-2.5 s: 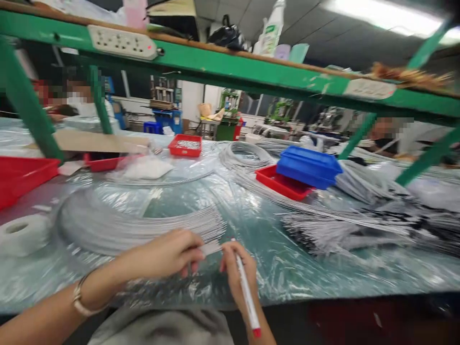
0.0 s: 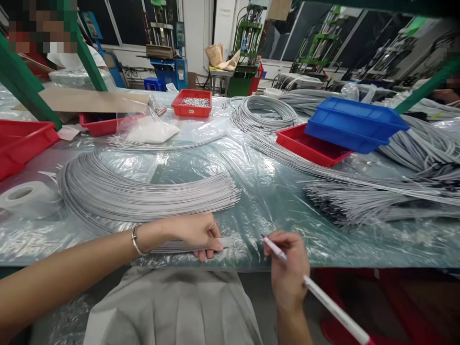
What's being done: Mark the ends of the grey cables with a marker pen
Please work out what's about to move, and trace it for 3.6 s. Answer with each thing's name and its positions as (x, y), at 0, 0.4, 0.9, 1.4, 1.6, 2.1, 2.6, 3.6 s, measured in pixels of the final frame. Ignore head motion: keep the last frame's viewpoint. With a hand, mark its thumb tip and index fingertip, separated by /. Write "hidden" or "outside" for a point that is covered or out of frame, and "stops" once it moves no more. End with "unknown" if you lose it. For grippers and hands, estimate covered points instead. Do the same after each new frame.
white marker pen with red end: (315, 289) (269, 281) (266, 280) (268, 282) (269, 284) (270, 284) (270, 281) (265, 274)
right hand: (282, 241)/(267, 237) (245, 243)/(239, 250) (242, 242)/(235, 250) (243, 244)/(238, 258) (242, 245)/(237, 258) (243, 246)/(240, 265) (244, 246)/(242, 266) (242, 239)/(240, 258)

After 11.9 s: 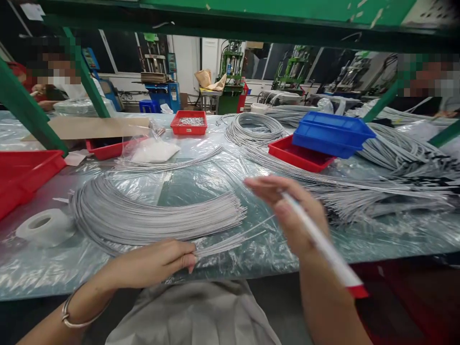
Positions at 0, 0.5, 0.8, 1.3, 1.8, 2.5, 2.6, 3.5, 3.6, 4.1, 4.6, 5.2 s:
white marker pen with red end: (320, 241) (289, 255) (270, 270) (267, 270) (265, 265) (250, 266) (248, 267) (272, 268) (270, 269) (259, 265) (246, 271) (271, 270)
left hand: (199, 253)/(189, 273) (215, 249)/(208, 268) (221, 255)/(214, 278) (230, 250)/(227, 264) (229, 251)/(225, 265) (234, 237)/(220, 251) (235, 237)/(219, 252) (233, 258)/(221, 265) (230, 251)/(217, 266) (233, 234)/(224, 252) (239, 236)/(227, 253) (238, 246)/(228, 260)
right hand: (272, 199)/(262, 179) (253, 246)/(246, 236) (225, 242)/(239, 266) (225, 246)/(235, 264) (227, 237)/(239, 265) (230, 234)/(234, 209) (230, 236)/(232, 211) (234, 235)/(249, 253) (233, 234)/(248, 252) (244, 233)/(240, 212) (238, 238)/(238, 214) (233, 240)/(238, 254)

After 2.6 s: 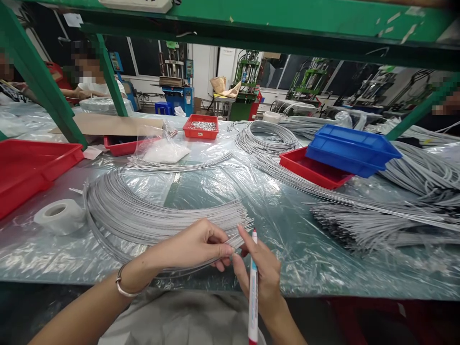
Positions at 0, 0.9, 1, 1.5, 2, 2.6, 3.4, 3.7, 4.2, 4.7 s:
white marker pen with red end: (254, 287) (278, 290) (276, 291) (265, 285) (250, 289) (277, 292) (262, 299) (258, 303) (317, 311) (283, 302)
small bunch of grey cables: (128, 260) (132, 261) (133, 262) (133, 254) (132, 259) (131, 264) (129, 259) (131, 256) (138, 260) (142, 258)
left hand: (242, 251)/(223, 264) (237, 273)/(223, 278) (234, 264)/(219, 279) (239, 247)/(228, 265) (246, 251)/(231, 266) (243, 260)/(232, 275) (241, 250)/(230, 265) (244, 254)/(236, 268) (248, 270)/(227, 275) (240, 267)/(228, 275)
right hand: (235, 248)/(241, 223) (239, 248)/(254, 270) (239, 247)/(253, 268) (250, 247)/(249, 225) (243, 251)/(246, 227) (238, 253)/(242, 269) (244, 251)/(246, 228) (239, 260)/(250, 233) (285, 259)/(276, 262) (258, 263)/(252, 274)

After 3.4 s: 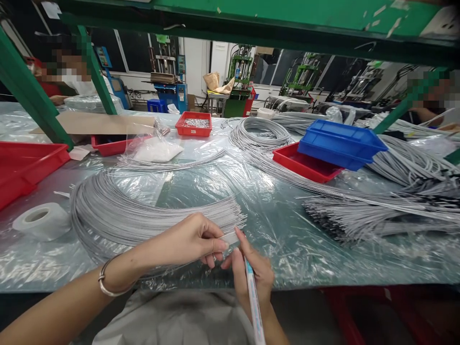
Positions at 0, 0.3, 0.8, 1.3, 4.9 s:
white marker pen with red end: (253, 295) (250, 300) (307, 303) (275, 296) (284, 249)
small bunch of grey cables: (115, 264) (118, 260) (128, 263) (132, 260) hidden
left hand: (232, 247)/(222, 263) (236, 251)/(228, 265) (241, 266)/(220, 272) (234, 264)/(222, 273) (180, 212)/(178, 214)
right hand: (236, 248)/(237, 225) (231, 257)/(241, 230) (277, 254)/(268, 257) (251, 259)/(245, 270) (272, 232)/(266, 249)

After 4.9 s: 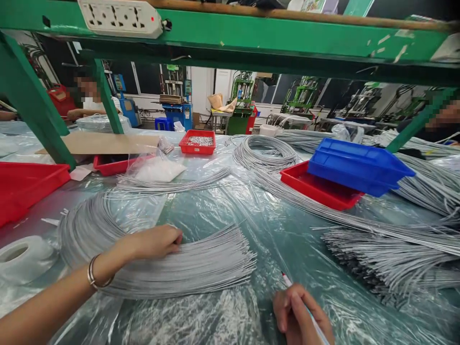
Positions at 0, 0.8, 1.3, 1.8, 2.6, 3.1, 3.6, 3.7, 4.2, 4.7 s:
white marker pen with red end: (309, 316) (280, 334) outside outside (314, 333) outside outside outside outside outside
small bunch of grey cables: (133, 247) (151, 274) (169, 303) (110, 320) (86, 338) outside (87, 330) (86, 334) (83, 339) (78, 343)
left hand: (177, 246)/(175, 247) (179, 275)/(179, 281) unknown
right hand: (291, 288)/(284, 309) (258, 291)/(233, 262) (289, 286)/(258, 293) (215, 288)/(209, 306) (262, 285)/(252, 256) (232, 310)/(254, 341) (229, 306)/(249, 336) (228, 303)/(248, 333) (227, 295)/(247, 332) (247, 297)/(234, 265)

